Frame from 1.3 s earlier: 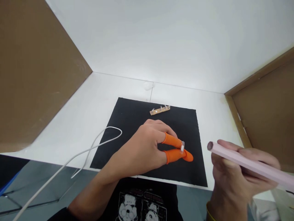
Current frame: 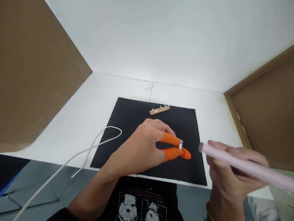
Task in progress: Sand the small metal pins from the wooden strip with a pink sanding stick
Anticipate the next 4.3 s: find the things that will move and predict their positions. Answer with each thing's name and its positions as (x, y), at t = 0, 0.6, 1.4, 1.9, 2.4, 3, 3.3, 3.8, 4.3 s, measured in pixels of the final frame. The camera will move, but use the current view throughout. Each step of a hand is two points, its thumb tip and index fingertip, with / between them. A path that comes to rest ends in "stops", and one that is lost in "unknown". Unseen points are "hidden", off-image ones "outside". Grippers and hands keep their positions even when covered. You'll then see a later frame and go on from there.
pink sanding stick: (248, 167) (239, 181) (234, 178) (226, 178) (213, 160) (203, 147) stops
small metal pin: (181, 145) (180, 144) (178, 141) (177, 138) (177, 134) (156, 106) (158, 110) (158, 109) (156, 107)
left hand: (179, 151)/(183, 151) (178, 150)/(182, 150) (177, 148)/(180, 147) (175, 145)/(179, 144) (175, 141)/(178, 139) (155, 109)/(156, 109) (155, 112)/(156, 113) (156, 111)/(157, 112) (160, 114)/(158, 105)
right hand: (204, 158)/(226, 158) (198, 166)/(216, 164) (198, 165)/(216, 163) (192, 162)/(206, 158) unknown

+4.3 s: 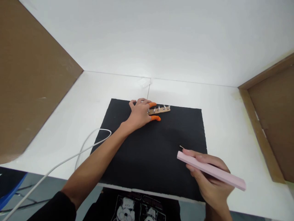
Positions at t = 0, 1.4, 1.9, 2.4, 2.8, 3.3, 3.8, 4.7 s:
pink sanding stick: (210, 170) hidden hidden (134, 215) (183, 165) (183, 159) (181, 158) (198, 164)
small metal pin: (159, 108) (159, 108) (159, 108) (159, 108) (159, 108) (159, 108) (158, 114) (155, 134)
left hand: (159, 117)/(157, 107) (147, 120)/(145, 111) (147, 120)/(144, 108) (146, 118)/(140, 102) (157, 117)/(154, 105) (159, 108)/(159, 101) (161, 109)/(161, 102) (155, 135)/(157, 135)

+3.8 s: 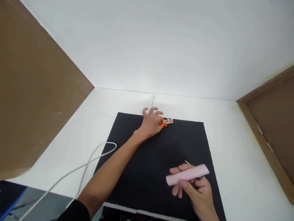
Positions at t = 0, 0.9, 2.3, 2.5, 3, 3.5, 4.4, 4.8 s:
pink sanding stick: (187, 175) (204, 181) (203, 180) (203, 179) (206, 182) (203, 182) outside outside
small metal pin: (162, 128) (161, 148) (152, 144) (150, 147) (151, 146) (151, 145) (169, 195) (169, 198)
left hand: (165, 122)/(165, 116) (161, 150)/(163, 150) (149, 145)/(153, 146) (154, 147)/(152, 145) (149, 148)/(150, 147) (150, 146)/(151, 146) (167, 191)/(169, 199) (169, 193)/(170, 201)
right hand: (179, 177)/(178, 169) (185, 181)/(192, 168) (184, 178)/(191, 170) (184, 177)/(191, 168) (187, 180)/(194, 171) (185, 181)/(192, 172) (211, 220)/(240, 216) outside

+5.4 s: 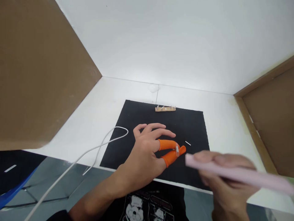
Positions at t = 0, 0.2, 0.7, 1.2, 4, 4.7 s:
pink sanding stick: (241, 174) (245, 165) (232, 193) (240, 182) (249, 182) (243, 184)
small metal pin: (177, 150) (177, 150) (176, 150) (180, 153) (181, 159) (183, 156)
left hand: (176, 150)/(177, 153) (174, 149)/(176, 152) (176, 151)/(176, 153) (181, 154)/(180, 156) (182, 158)/(181, 162) (183, 156)/(183, 158)
right hand: (199, 165)/(217, 160) (200, 161)/(223, 156) (197, 174)/(216, 169) (203, 170)/(222, 165) (205, 170)/(227, 161) (206, 176)/(222, 166)

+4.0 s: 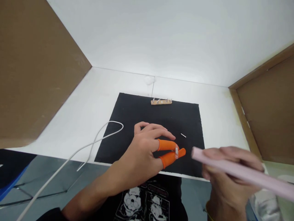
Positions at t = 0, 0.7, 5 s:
pink sanding stick: (243, 173) (237, 176) hidden
right hand: (200, 162)/(222, 154) (201, 168)/(217, 159) unknown

